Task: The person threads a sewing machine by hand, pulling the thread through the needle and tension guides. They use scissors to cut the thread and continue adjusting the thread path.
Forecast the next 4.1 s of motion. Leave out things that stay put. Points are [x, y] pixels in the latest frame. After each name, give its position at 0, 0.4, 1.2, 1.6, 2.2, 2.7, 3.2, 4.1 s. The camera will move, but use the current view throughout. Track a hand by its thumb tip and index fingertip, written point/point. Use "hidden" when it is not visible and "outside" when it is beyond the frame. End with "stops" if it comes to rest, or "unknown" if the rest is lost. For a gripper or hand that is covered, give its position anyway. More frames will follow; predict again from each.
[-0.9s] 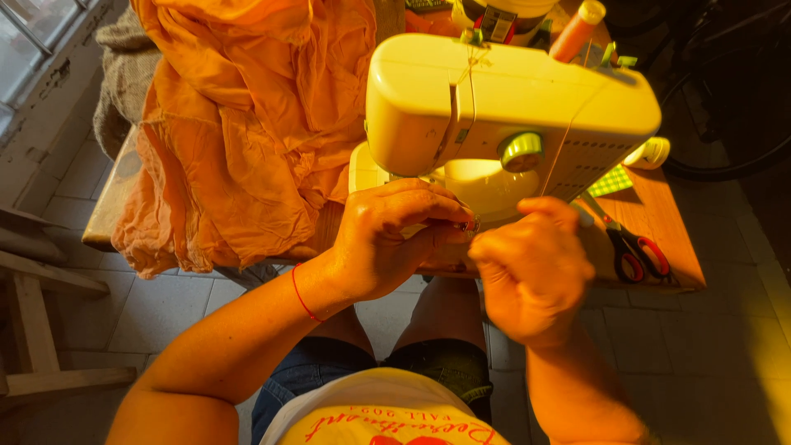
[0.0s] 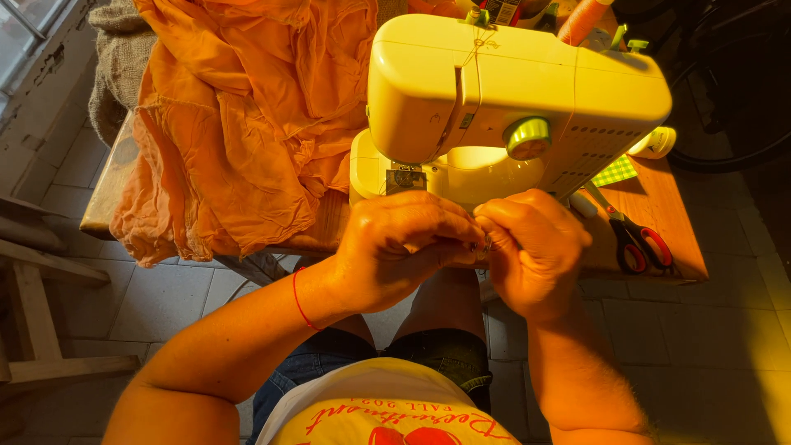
small metal bobbin: [483, 244] [473, 227] [468, 225] [471, 223] [471, 242] [469, 226] [466, 228] [470, 235]
left hand: [476, 244]/[473, 233] [468, 237]/[465, 223] [458, 224]/[458, 214] [461, 226]/[462, 215] [466, 246]/[467, 234] [458, 228]/[456, 217] [463, 230]/[460, 218] [459, 223]/[460, 230]
right hand: [480, 213]/[470, 223] [477, 220]/[468, 237] [463, 228]/[463, 253] [469, 227]/[464, 255] [489, 199]/[480, 219] [475, 213]/[464, 232] [490, 215]/[469, 241] [466, 248]/[486, 274]

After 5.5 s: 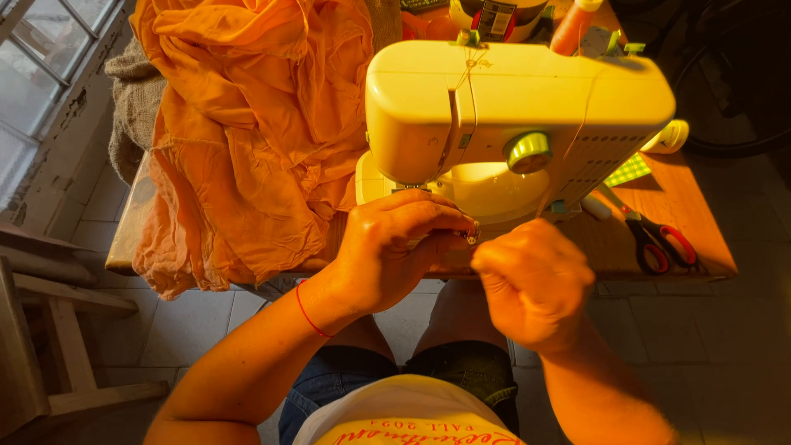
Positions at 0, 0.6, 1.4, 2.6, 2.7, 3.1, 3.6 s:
small metal bobbin: [472, 232] [478, 243] [491, 260] [454, 237] [458, 246] [449, 244] [466, 268]
strand of orange thread: [564, 158] [562, 150] [568, 148] [548, 165] [553, 157] [558, 157] [560, 147]
left hand: [460, 229]/[470, 228] [462, 240]/[469, 239] [483, 261]/[489, 256] [453, 243]/[447, 232] [453, 248]/[447, 239] [448, 244]/[444, 238] [464, 273]/[461, 261]
right hand: [482, 252]/[475, 264] [474, 249]/[483, 263] [512, 248]/[499, 249] [446, 273]/[442, 288] [476, 243]/[465, 265] [459, 255]/[448, 281] [468, 225]/[463, 243]

